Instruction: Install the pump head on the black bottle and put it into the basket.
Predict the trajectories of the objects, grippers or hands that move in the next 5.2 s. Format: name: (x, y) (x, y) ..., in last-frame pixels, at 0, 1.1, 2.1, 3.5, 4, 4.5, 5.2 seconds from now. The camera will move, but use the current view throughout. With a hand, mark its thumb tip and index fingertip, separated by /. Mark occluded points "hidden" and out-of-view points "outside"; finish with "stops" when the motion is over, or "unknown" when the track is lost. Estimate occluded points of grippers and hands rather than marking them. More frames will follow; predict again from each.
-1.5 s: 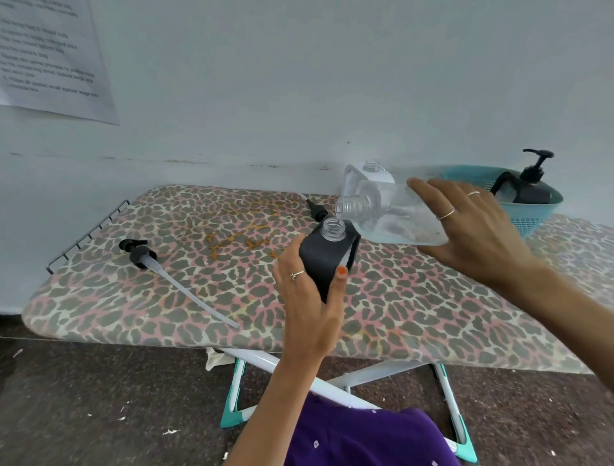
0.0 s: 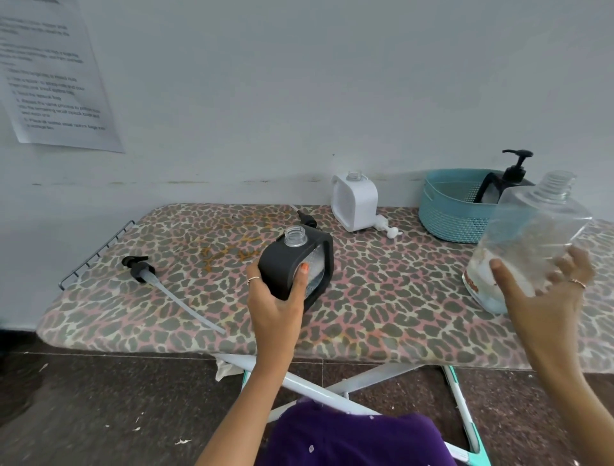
black pump head with tube: (307, 220) (307, 221) (340, 163) (297, 227) stops
right hand: (493, 261)/(559, 243) (321, 229)/(300, 227) (349, 152)/(331, 155) (307, 241)/(293, 218) (294, 241)/(294, 215) (285, 245)/(303, 230) (295, 245)/(288, 215)

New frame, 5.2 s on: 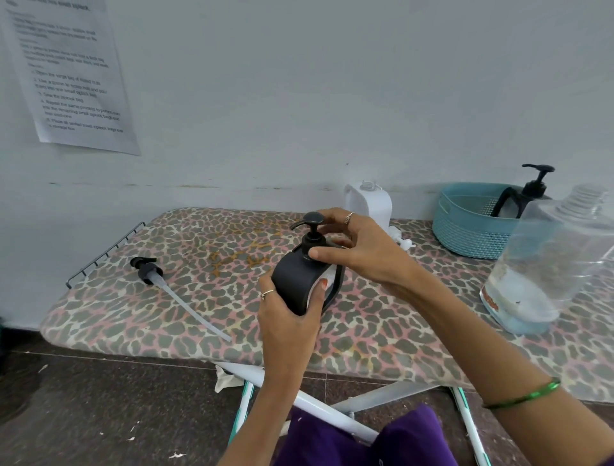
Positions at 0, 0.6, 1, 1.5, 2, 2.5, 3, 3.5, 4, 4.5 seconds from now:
black square dispenser bottle: (307, 278) (311, 277) (300, 279) (299, 277) (309, 282) (380, 257) (582, 77) (526, 170) (501, 194) (499, 199)
black pump head with tube: (313, 233) (318, 232) (310, 234) (310, 230) (311, 236) (389, 212) outside (555, 121) (514, 164) (506, 172)
left hand: (324, 282)/(289, 267) (329, 280)/(295, 267) (322, 286)/(291, 274) (319, 286)/(292, 275) (315, 283)/(295, 262) (331, 272)/(318, 268) (368, 303)/(328, 296) (377, 302)/(341, 282) (377, 294)/(340, 279) (377, 297)/(338, 281)
right hand: (308, 251)/(303, 220) (315, 251)/(310, 225) (309, 253)/(305, 230) (307, 249)/(305, 229) (334, 282)/(312, 228) (386, 260)/(400, 222) (593, 70)/outside (525, 160)/(552, 169) (495, 191)/(522, 190) (492, 214)/(510, 181)

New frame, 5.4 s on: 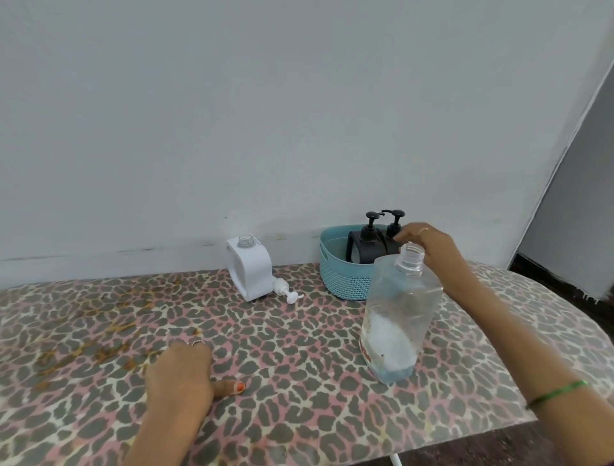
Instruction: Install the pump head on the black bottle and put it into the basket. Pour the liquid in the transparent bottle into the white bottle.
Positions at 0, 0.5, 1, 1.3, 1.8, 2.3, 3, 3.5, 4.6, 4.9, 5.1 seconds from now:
large transparent bottle: (399, 315) (399, 315) (374, 313) (331, 326) (332, 322) (332, 322) (302, 298) (269, 293) (262, 293) stops
white square dispenser bottle: (249, 267) (249, 267) (249, 267) (249, 267) (251, 259) (214, 296) (178, 372) (183, 367) stops
left hand: (251, 382)/(208, 368) (243, 377)/(198, 366) (246, 384)/(197, 380) (255, 345)/(208, 317) (279, 265)/(222, 252) (228, 302)/(205, 289) (189, 393)/(157, 355) (192, 388)/(156, 355) stops
right hand: (411, 249)/(399, 241) (396, 342)/(404, 291) (354, 325)/(376, 285) (308, 345)/(333, 303) (303, 352)/(338, 309) (296, 362)/(350, 298) (294, 340)/(316, 288) (295, 328)/(279, 261) (298, 309)/(263, 251) stops

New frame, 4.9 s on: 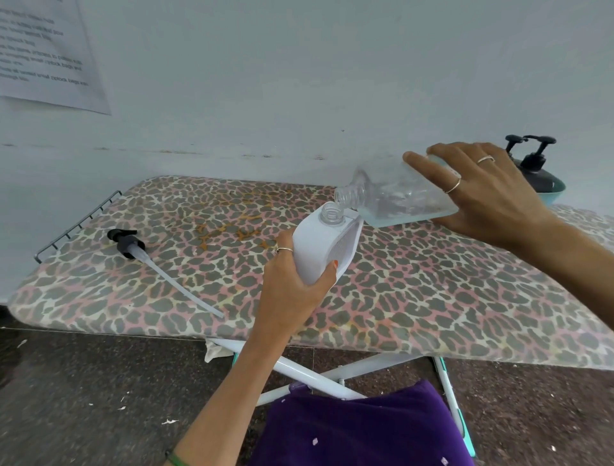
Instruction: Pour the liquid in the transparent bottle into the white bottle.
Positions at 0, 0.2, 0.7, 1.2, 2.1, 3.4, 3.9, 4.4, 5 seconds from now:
large transparent bottle: (403, 193) (403, 193) (405, 188) (408, 184) (412, 175) (416, 169) stops
right hand: (431, 218)/(414, 150) (428, 215)/(413, 149) (430, 206)/(413, 144) (436, 200)/(418, 139) (441, 193)/(422, 131) (452, 190)/(425, 124) (455, 187)/(426, 122) stops

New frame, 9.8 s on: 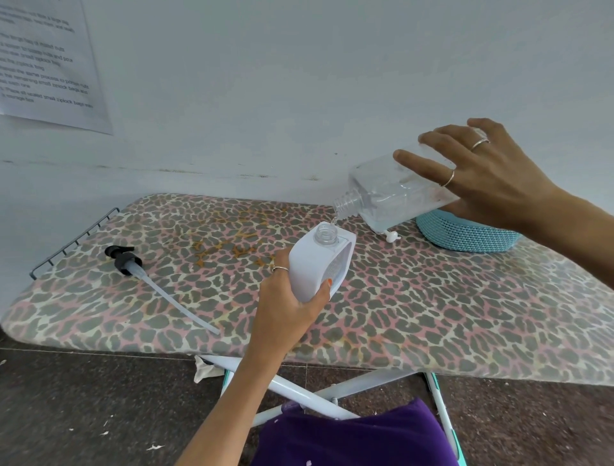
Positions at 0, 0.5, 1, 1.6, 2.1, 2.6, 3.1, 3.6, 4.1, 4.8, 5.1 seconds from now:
large transparent bottle: (399, 187) (393, 188) (393, 185) (392, 181) (386, 176) (383, 170) (376, 165) (364, 144) (361, 142) (396, 222) (488, 230)
right hand: (435, 205)/(401, 147) (436, 196)/(394, 149) (431, 183)/(394, 146) (442, 180)/(389, 144) (433, 169)/(380, 139) (432, 159)/(374, 135) (409, 145)/(356, 141) (398, 107)/(339, 140) (393, 115)/(337, 143) (417, 250)/(400, 192) (460, 249)/(499, 220)

